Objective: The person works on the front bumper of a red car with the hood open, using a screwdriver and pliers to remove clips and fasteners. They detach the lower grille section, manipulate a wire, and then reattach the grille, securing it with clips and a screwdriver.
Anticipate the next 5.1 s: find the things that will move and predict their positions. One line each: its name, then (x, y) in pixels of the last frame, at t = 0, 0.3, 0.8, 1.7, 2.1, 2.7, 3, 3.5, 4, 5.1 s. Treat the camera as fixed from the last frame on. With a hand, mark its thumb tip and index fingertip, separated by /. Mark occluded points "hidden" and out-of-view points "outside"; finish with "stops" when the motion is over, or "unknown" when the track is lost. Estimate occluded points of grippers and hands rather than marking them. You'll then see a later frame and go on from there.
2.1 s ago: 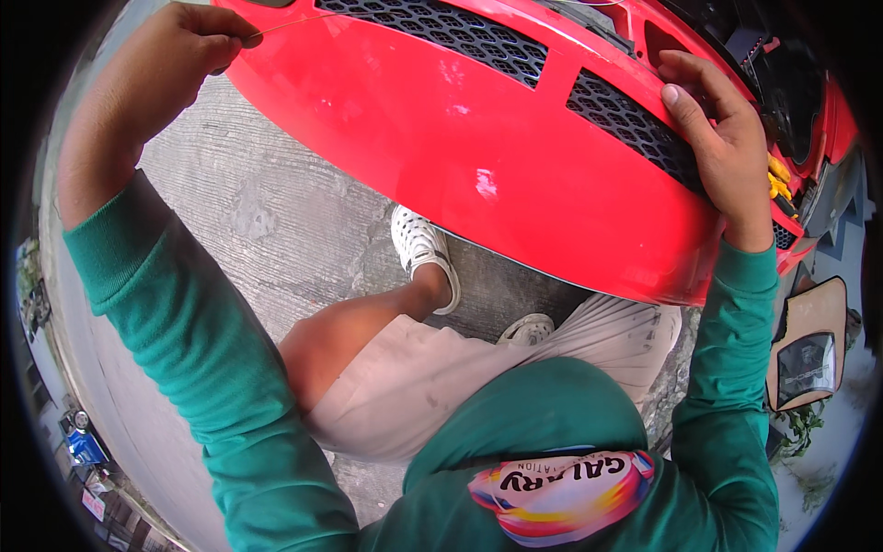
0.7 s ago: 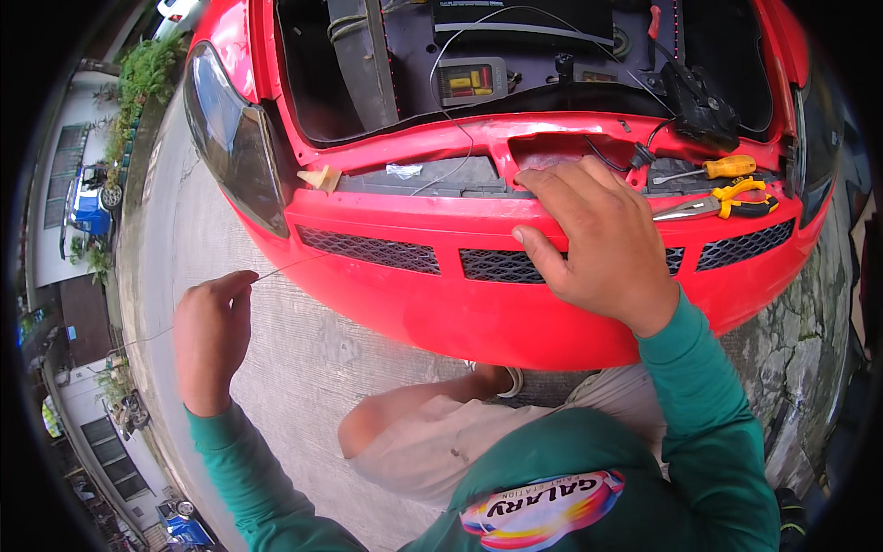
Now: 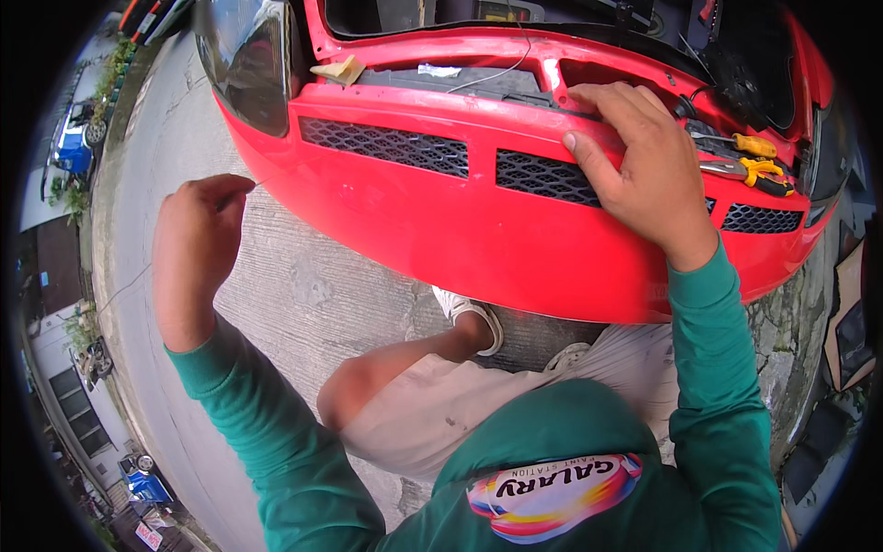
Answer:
thin metal wire: (270, 178) (289, 159) (297, 154) hidden hidden hidden hidden hidden hidden (345, 133)
left hand: (235, 194)/(242, 184) (240, 186)/(247, 173) (252, 177)/(259, 163) (285, 182)/(293, 176) (324, 153)/(321, 158) (351, 137)/(353, 138) (326, 144)/(329, 145) (348, 144)/(347, 146) (326, 125)/(322, 125) (313, 149)/(323, 148)
right hand: (578, 136)/(582, 97) (585, 130)/(587, 89) (592, 123)/(593, 86) (615, 98)/(607, 76) (612, 78)/(597, 76) (571, 93)/(549, 92) (563, 94)/(541, 90) (571, 93)/(550, 91) (563, 96)/(538, 87) (560, 83)/(537, 74)

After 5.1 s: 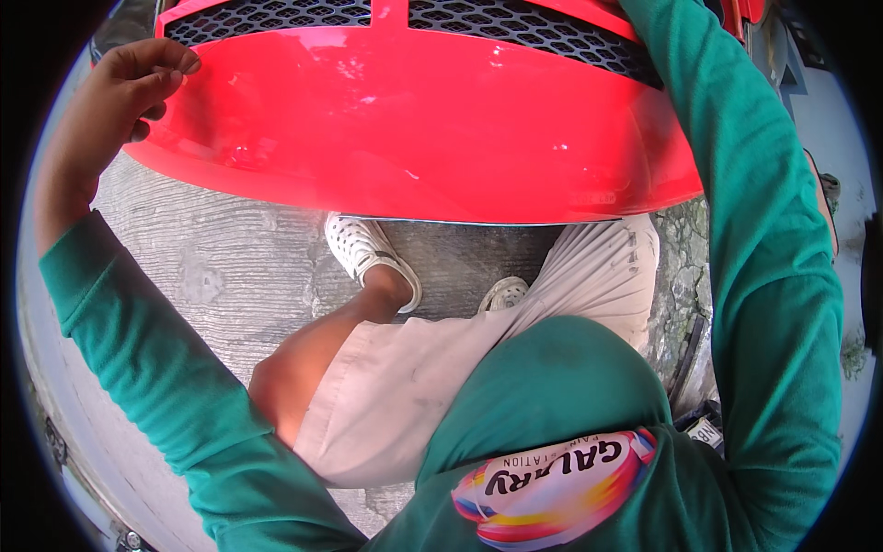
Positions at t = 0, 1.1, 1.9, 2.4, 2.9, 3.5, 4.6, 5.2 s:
thin metal wire: (210, 46) hidden hidden (233, 35) (219, 40) (216, 47) outside outside
left hand: (171, 70)/(183, 71) (215, 40)/(214, 44) (211, 36)/(213, 43) (196, 51)/(207, 46) (183, 61)/(186, 62) (190, 66)/(189, 68) (208, 69)/(195, 83) (205, 76)/(183, 97)

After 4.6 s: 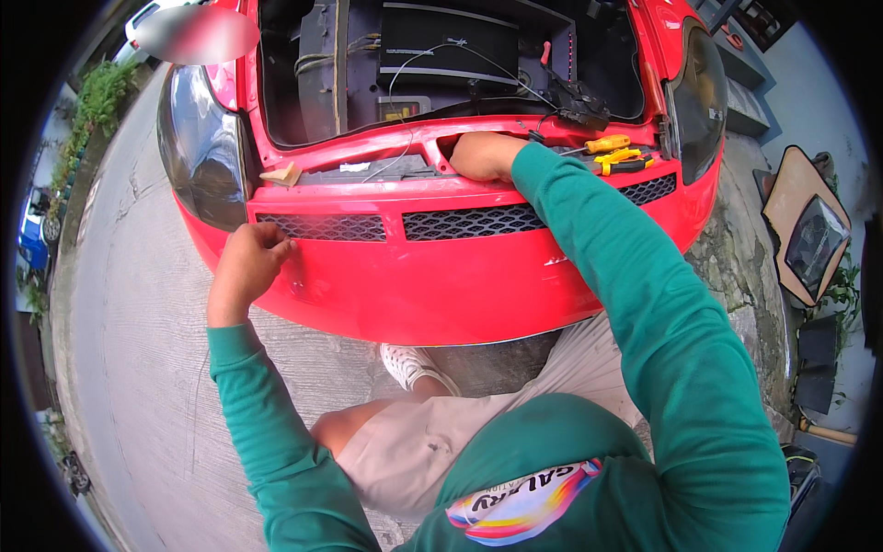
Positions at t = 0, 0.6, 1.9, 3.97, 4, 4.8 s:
thin metal wire: (400, 156) (384, 88) (431, 66) (425, 63) (426, 62) (504, 92)
left hand: (291, 246)/(282, 252) (289, 249)/(273, 259) (449, 124)/(453, 117) (442, 166)/(437, 157) (445, 166)/(438, 157) (450, 159)/(442, 158)
right hand: (461, 164)/(462, 171) (449, 163)/(457, 165) (452, 167)/(453, 170) (454, 162)/(452, 163) (456, 161)/(454, 162) (486, 125)/(487, 133)

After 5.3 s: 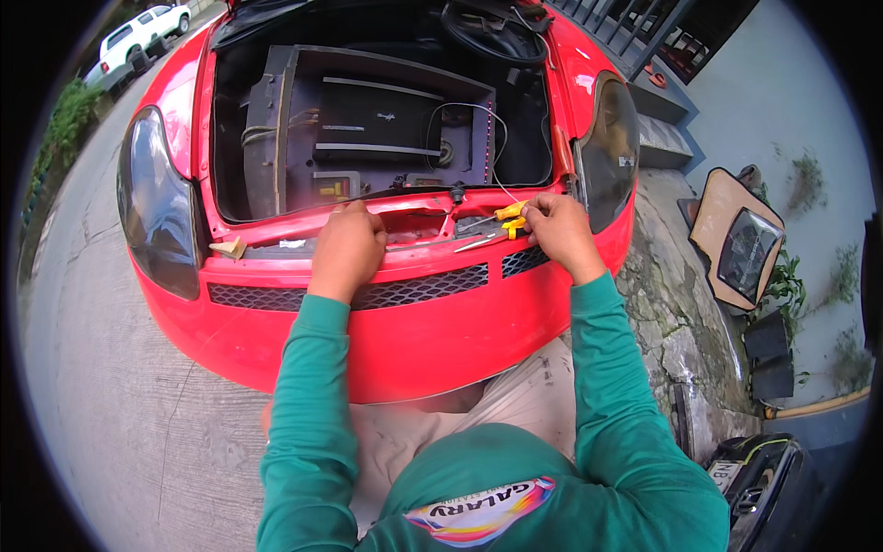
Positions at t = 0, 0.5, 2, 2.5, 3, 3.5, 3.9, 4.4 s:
thin metal wire: (497, 172) (504, 173) (417, 215) (397, 229) stops
right hand: (525, 206)/(526, 213) (540, 203)/(540, 204) (473, 229)/(484, 227) (413, 222)/(411, 221) (397, 231)/(400, 230) stops

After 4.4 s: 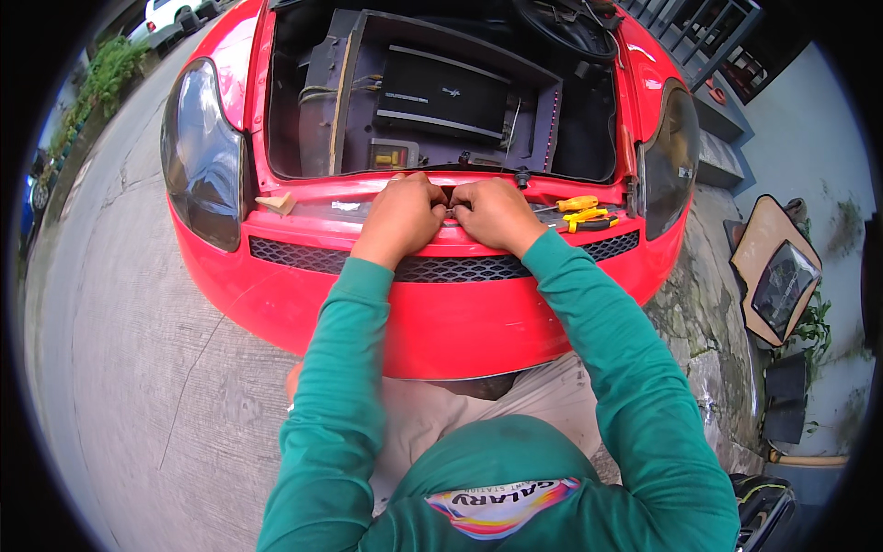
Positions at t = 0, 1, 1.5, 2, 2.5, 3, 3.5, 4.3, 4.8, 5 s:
thin metal wire: (450, 208) (447, 201) (449, 203) (492, 154) (455, 207) (456, 205) (466, 210) (452, 210) stops
left hand: (440, 206)/(437, 204) (442, 208)/(439, 204) (447, 210)/(443, 207) (283, 233)/(274, 219) (273, 270)/(271, 267) (279, 248)/(282, 254) (272, 260)/(279, 263) (251, 259)/(259, 261) (259, 239)/(260, 244) (255, 253)/(257, 254)
right hand: (459, 208)/(458, 209) (452, 211)/(459, 207) (453, 209)/(458, 208) (456, 210)/(460, 207) (475, 192)/(476, 188) (490, 178)/(487, 173) (499, 195)/(498, 188) (480, 205)/(480, 201) stops

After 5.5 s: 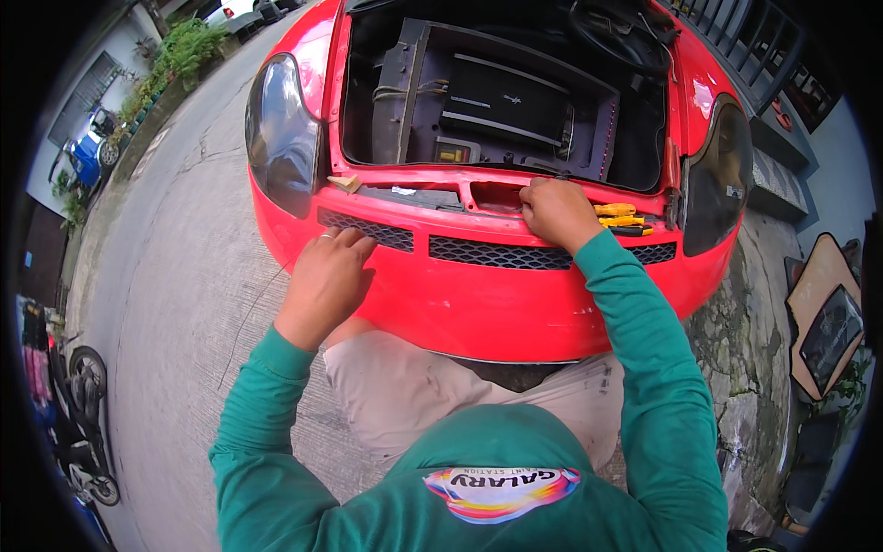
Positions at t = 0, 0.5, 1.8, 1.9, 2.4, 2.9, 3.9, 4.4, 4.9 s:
thin metal wire: (502, 204) (507, 208) (518, 139) (518, 139) (517, 126) (519, 134) (305, 259) (247, 298) (418, 151)
yellow-handled screwdriver: (613, 210) (613, 210) (596, 210) (595, 211) (568, 196) (330, 254) stops
left hand: (367, 274)/(370, 246) (485, 298)/(480, 277) (331, 252)/(317, 225) (335, 258)/(323, 234) (333, 241)/(338, 231) (328, 246)/(335, 236) (229, 295)/(233, 282) (195, 375)/(191, 360) (178, 468)/(175, 461)
right hand: (530, 204)/(531, 202) (531, 204)/(536, 203) (621, 225)/(611, 198) (621, 218)/(611, 199) (608, 208)/(601, 193) (390, 267)/(369, 258) (373, 276)/(357, 270) stops

